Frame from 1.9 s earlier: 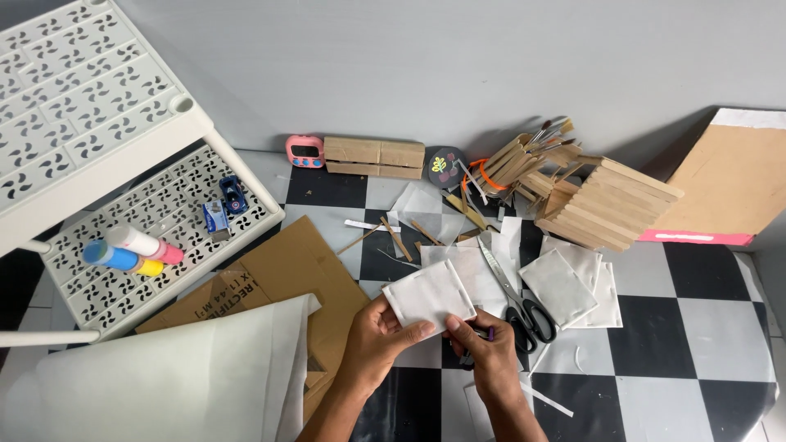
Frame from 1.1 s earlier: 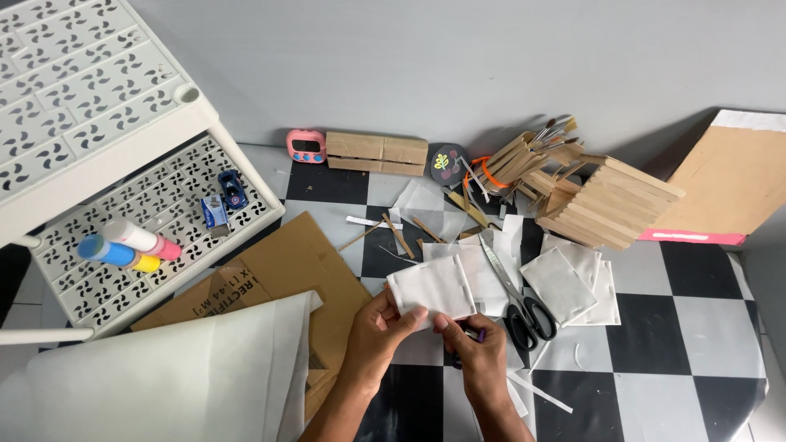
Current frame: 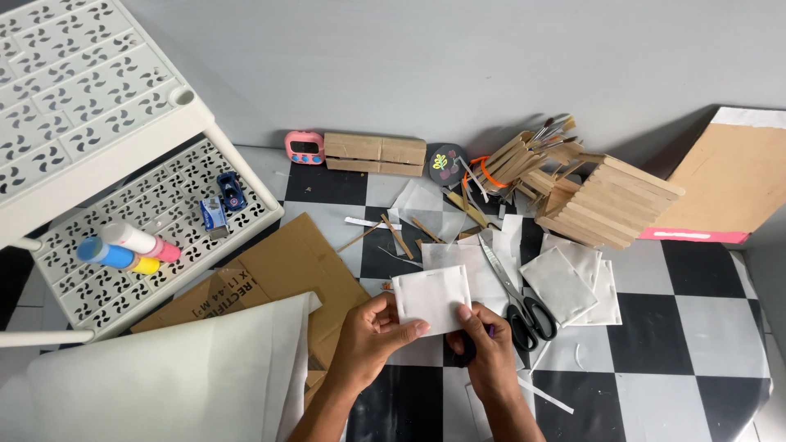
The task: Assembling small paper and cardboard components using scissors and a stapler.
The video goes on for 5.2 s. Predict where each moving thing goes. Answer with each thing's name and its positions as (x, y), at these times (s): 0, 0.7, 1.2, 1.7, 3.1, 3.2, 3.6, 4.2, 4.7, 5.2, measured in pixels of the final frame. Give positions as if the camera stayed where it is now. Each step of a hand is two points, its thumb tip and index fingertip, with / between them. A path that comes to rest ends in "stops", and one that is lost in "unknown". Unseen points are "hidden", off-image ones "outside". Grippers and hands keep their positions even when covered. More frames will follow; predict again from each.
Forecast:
folded white paper pouch: (431, 300) (408, 281) (409, 285) (422, 294) (428, 299) (429, 299) (428, 302) (414, 286) (393, 280) (400, 295)
purple stapler: (476, 335) (422, 334) (434, 331) (430, 330) (430, 330) (431, 329) (429, 327) (430, 326) (429, 326) (450, 333)
left hand: (427, 326)/(422, 311) (407, 307)/(399, 297) (406, 309)/(399, 301) (421, 320)/(413, 306) (440, 343)/(434, 313) (442, 341)/(436, 313) (439, 333)/(436, 311) (404, 308)/(412, 304) (386, 302)/(394, 293) (400, 319)/(396, 299)
right hand: (461, 308)/(464, 340) (415, 347)/(420, 310) (441, 327)/(424, 320) (430, 339)/(432, 312) (431, 335)/(434, 315) (433, 335)/(434, 319) (433, 331)/(436, 311) (429, 336)/(435, 309) (425, 322)/(432, 298) (432, 325)/(437, 299)

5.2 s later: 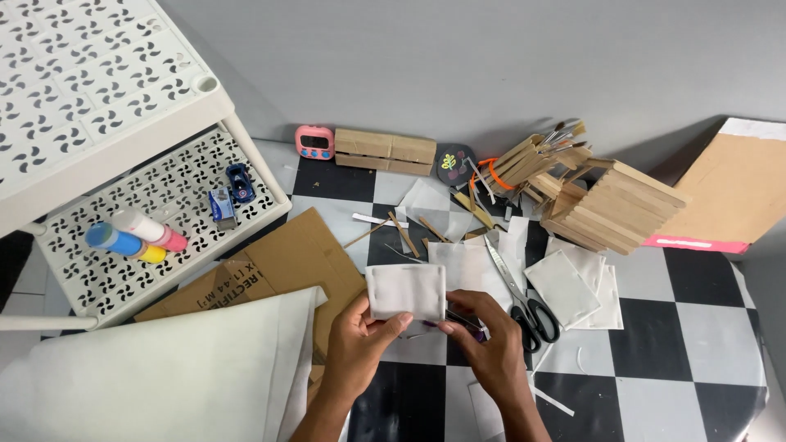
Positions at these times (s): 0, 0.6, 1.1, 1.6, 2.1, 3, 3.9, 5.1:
folded white paper pouch: (407, 292) (422, 315) (427, 313) (432, 320) (430, 338) (565, 279) stops
large white sheet: (177, 371) (177, 371) (177, 371) (177, 371) (177, 371) (151, 383) (150, 387) (146, 402)
small rectangular cardboard piece: (228, 289) (228, 289) (228, 289) (228, 289) (228, 289) (228, 289) (228, 289) (252, 294)
left hand: (409, 315)/(404, 296) (351, 301)/(398, 276) (417, 322)/(419, 305) (419, 324)/(424, 311) (432, 339)/(429, 331) (303, 333)/(278, 286) (367, 352)/(348, 312) (172, 331)/(169, 341)
right hand: (440, 322)/(445, 297) (463, 322)/(460, 320) (454, 319)/(459, 285) (460, 320)/(467, 312) (443, 330)/(446, 324) (498, 334)/(501, 315) (410, 339)/(413, 329) (297, 376)/(306, 322)

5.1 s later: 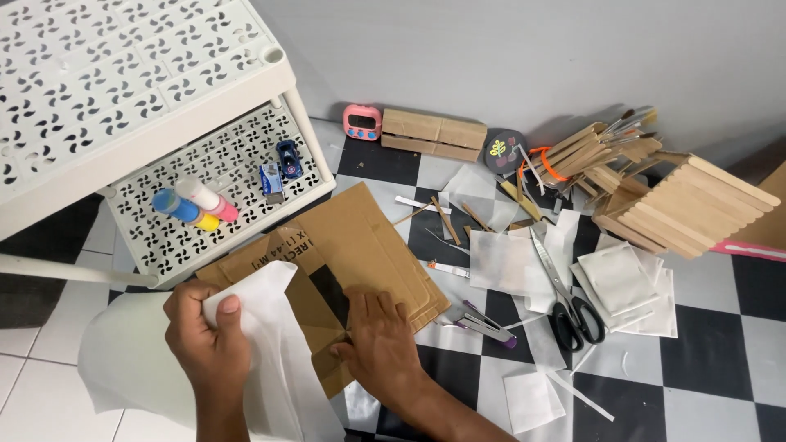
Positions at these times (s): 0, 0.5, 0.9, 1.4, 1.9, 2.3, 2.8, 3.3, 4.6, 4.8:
large white sheet: (203, 359) (206, 353) (204, 352) (237, 318) stops
small rectangular cardboard piece: (298, 268) (298, 270) (354, 257) (461, 299) (511, 284) (451, 260) (454, 255) (450, 249) (514, 333) (495, 346)
black-handled scissors: (564, 296) (564, 296) (564, 296) (564, 296) (564, 296) (564, 296) (569, 302) (576, 318) (657, 320) (597, 330)
left hand: (228, 296)/(223, 305) (237, 294)/(232, 303) (240, 293)/(235, 302) (361, 303)/(399, 273) (371, 279)/(440, 263) (466, 314)/(465, 321) (432, 300)/(432, 279) (422, 296)/(432, 277) (442, 339)/(453, 313) (432, 330)/(435, 299)
right hand: (335, 350)/(347, 299) (330, 352)/(339, 289) (387, 305)/(392, 278) (520, 330)/(483, 316) (565, 320)/(611, 275) (572, 320)/(577, 305) (569, 338)/(587, 301) (593, 366)/(573, 320) (600, 351)/(634, 308) (559, 361)/(575, 335)

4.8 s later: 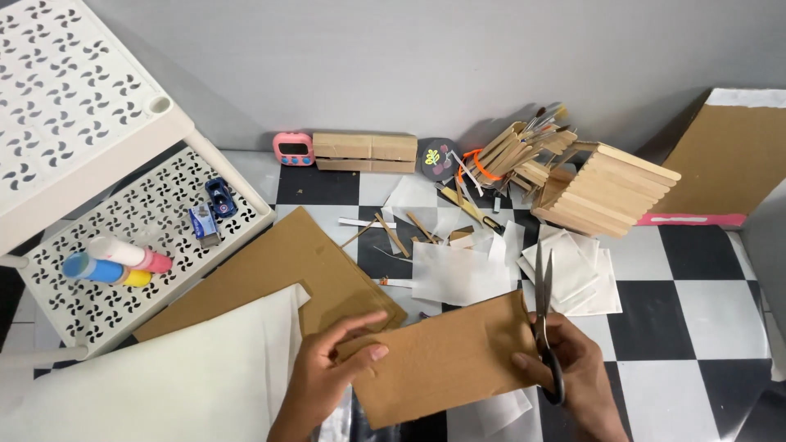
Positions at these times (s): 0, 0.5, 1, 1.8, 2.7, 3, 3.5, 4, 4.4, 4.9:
small rectangular cardboard piece: (442, 359) (392, 289) (431, 258) (421, 216) (424, 215) (434, 220) (438, 219) (439, 203) (434, 201) (432, 202)
black-handled scissors: (543, 322) (500, 314) (518, 314) (508, 322) (448, 359) (444, 352) (444, 349) (440, 332) stops
left hand: (384, 351)/(385, 318) (422, 345)/(417, 310) (406, 312)/(409, 293) (394, 305)/(391, 320) (408, 315)/(391, 334) (412, 320)/(405, 335) (412, 317)/(396, 339) (420, 300)/(417, 311) (418, 298)/(418, 303) (416, 298)/(419, 296)
right hand: (513, 358)/(526, 329) (456, 340)/(470, 309) (473, 335)/(486, 314) (479, 360)/(488, 325) (451, 417)/(425, 360) (443, 414)/(422, 356) (441, 410)/(419, 353) (425, 378)/(416, 339) (422, 373)/(414, 337) (419, 367)/(412, 335)

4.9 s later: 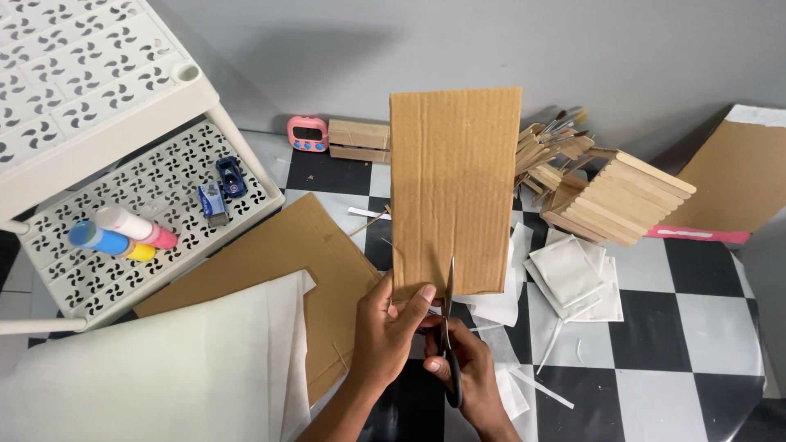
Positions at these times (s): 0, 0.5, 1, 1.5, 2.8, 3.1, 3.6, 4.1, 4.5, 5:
small rectangular cardboard piece: (452, 194) (446, 193) (428, 201) (429, 204) (436, 223) (434, 223) (442, 232) (445, 239) (448, 242) (410, 218)
black-handled scissors: (446, 322) (445, 320) (440, 330) (438, 329) (440, 328) (440, 326) (444, 326) (447, 324) (451, 323) (435, 344)
left hand: (430, 290)/(431, 289) (429, 289)/(431, 287) (414, 268)/(407, 291) (414, 270)/(405, 297) (421, 277)/(417, 294) (419, 277)/(418, 292) (426, 285)/(420, 302) (430, 293)/(423, 311) (431, 284)/(414, 309) (395, 262)/(399, 262)
right hand: (427, 359)/(419, 327) (425, 361)/(420, 329) (423, 374)/(416, 341) (417, 373)/(415, 343) (421, 372)/(416, 341) (417, 369)/(416, 342) (420, 363)/(422, 340) (424, 363)/(430, 354) (428, 360)/(437, 361) (448, 403)/(403, 356)

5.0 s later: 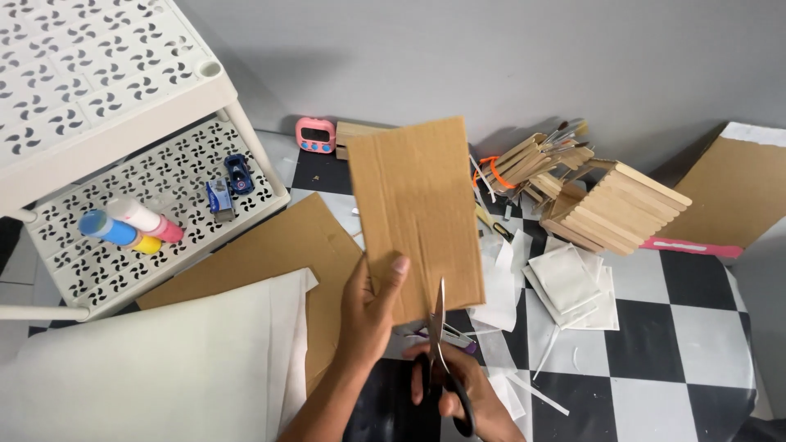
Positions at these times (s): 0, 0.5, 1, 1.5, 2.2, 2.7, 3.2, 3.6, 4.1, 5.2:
small rectangular cardboard piece: (418, 221) (480, 294) (494, 262) (448, 236) (465, 251) (463, 251) (462, 254) (463, 257) (463, 256) (468, 265)
black-handled scissors: (437, 346) (541, 318) (539, 314) (505, 337) (472, 339) (468, 342) (470, 344) (466, 345) (468, 342) (470, 336)
left hand: (402, 263)/(405, 264) (438, 317)/(400, 320) (429, 293)/(423, 323) (377, 263)/(392, 274) (391, 276)/(395, 298) (389, 276)/(391, 301) (389, 278)/(390, 303) (390, 282)/(389, 307) (391, 279)/(394, 303) (393, 277)/(385, 312)
right hand: (449, 404)/(404, 358) (493, 349)/(507, 323) (497, 312)/(510, 294) (495, 393)/(474, 339) (471, 387)/(447, 352) (468, 396)/(442, 355) (475, 400)/(445, 357) (471, 400)/(442, 357) (456, 387)/(445, 358) (459, 381)/(446, 349)

